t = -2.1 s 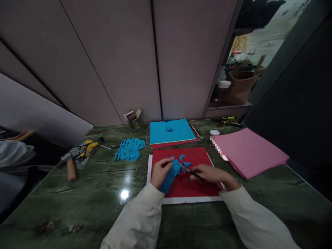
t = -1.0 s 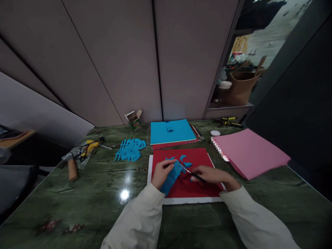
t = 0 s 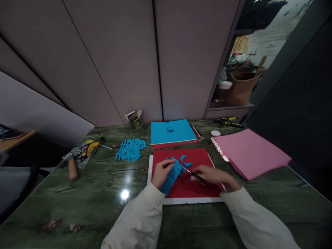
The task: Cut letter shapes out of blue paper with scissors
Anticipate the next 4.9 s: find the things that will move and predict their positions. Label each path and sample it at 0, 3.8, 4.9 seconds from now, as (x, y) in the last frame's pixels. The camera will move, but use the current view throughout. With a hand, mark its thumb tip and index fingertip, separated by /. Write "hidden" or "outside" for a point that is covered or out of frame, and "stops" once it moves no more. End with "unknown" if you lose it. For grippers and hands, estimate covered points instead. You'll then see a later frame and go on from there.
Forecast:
folded blue paper strip: (172, 177) (163, 171) (162, 171)
stack of pink paper: (252, 153) (201, 129) (174, 131)
left hand: (174, 164)/(176, 160) (164, 157)/(166, 153) (163, 157)/(166, 153)
right hand: (192, 179)/(196, 184) (221, 134)/(227, 129) (185, 137)/(193, 132)

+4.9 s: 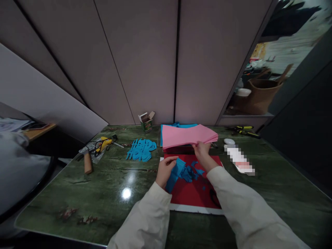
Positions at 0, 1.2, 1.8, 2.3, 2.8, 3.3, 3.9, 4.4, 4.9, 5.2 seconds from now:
black-handled scissors: (210, 188) (210, 188) (210, 188) (211, 186) (210, 178) (208, 169) (209, 183) (208, 188) (220, 180) (219, 183)
folded blue paper strip: (175, 175) (175, 174) (175, 175) (173, 172) (170, 169) (188, 192) (189, 196) (192, 201) (191, 169) (189, 166)
left hand: (176, 161)/(178, 157) (177, 161)/(179, 157) (176, 161)/(178, 157) (171, 159)/(171, 155) (165, 157)/(164, 154) (195, 181)/(192, 175) (197, 187)/(196, 181) (198, 192)/(199, 183) (202, 188)/(201, 192) (200, 181)/(198, 182)

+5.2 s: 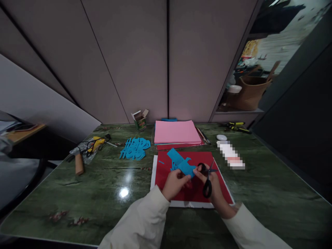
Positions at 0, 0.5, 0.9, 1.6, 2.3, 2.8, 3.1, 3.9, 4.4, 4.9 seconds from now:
black-handled scissors: (207, 176) (207, 177) (197, 178) (190, 178) (194, 180) stops
folded blue paper strip: (181, 163) (178, 161) (167, 155) (167, 155) (173, 155) stops
left hand: (191, 176)/(190, 178) (186, 172)/(186, 172) (176, 162)/(176, 163) (176, 162)/(175, 162) (180, 167)/(180, 165) stops
right hand: (195, 170)/(199, 171) (194, 172)/(196, 172) (194, 175)/(187, 179) (188, 181)/(184, 186) (193, 182)/(194, 192) (193, 182)/(194, 191) (192, 182)/(196, 191) stops

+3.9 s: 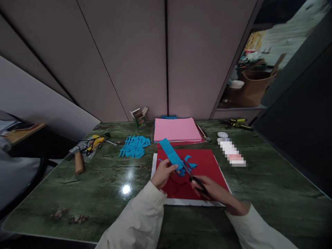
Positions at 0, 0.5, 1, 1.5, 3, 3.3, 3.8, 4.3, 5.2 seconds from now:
folded blue paper strip: (171, 154) (171, 153) (171, 153) (171, 153) (176, 166) (178, 166) (170, 174) (170, 175) (170, 178)
left hand: (179, 166)/(179, 164) (179, 165)/(179, 163) (179, 165)/(179, 163) (179, 165)/(179, 163) (180, 173)/(184, 168) (178, 169)/(181, 165) (175, 160)/(175, 157) (174, 160)/(174, 160) (177, 164)/(177, 163)
right hand: (191, 181)/(195, 190) (191, 181)/(195, 189) (190, 182)/(194, 189) (190, 182)/(195, 189) (197, 185)/(199, 183) (198, 181)/(197, 175) (192, 182)/(195, 184) (193, 182)/(198, 187) (193, 185)/(196, 191)

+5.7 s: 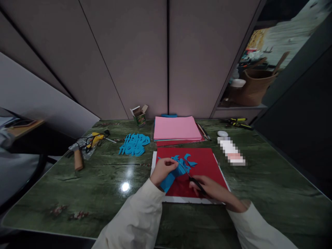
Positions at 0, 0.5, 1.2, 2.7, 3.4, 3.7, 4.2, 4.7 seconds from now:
black-handled scissors: (192, 179) (192, 179) (191, 180) (191, 179) (191, 180) (191, 180) (191, 180) (196, 162)
right hand: (190, 182)/(193, 189) (189, 182)/(193, 189) (189, 183)/(191, 189) (188, 182)/(190, 188) (188, 183)/(188, 186) (188, 183)/(187, 186) (191, 183)/(190, 190) (194, 168)/(194, 171)

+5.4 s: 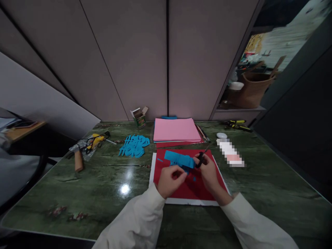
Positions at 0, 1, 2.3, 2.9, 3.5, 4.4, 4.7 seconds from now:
black-handled scissors: (201, 157) (185, 173) stops
folded blue paper strip: (179, 159) (167, 150) stops
left hand: (185, 174)/(185, 174) (174, 160)/(175, 159) (177, 162)/(177, 161) (178, 164)/(178, 163) stops
right hand: (194, 159)/(195, 157) (182, 176)/(184, 181) stops

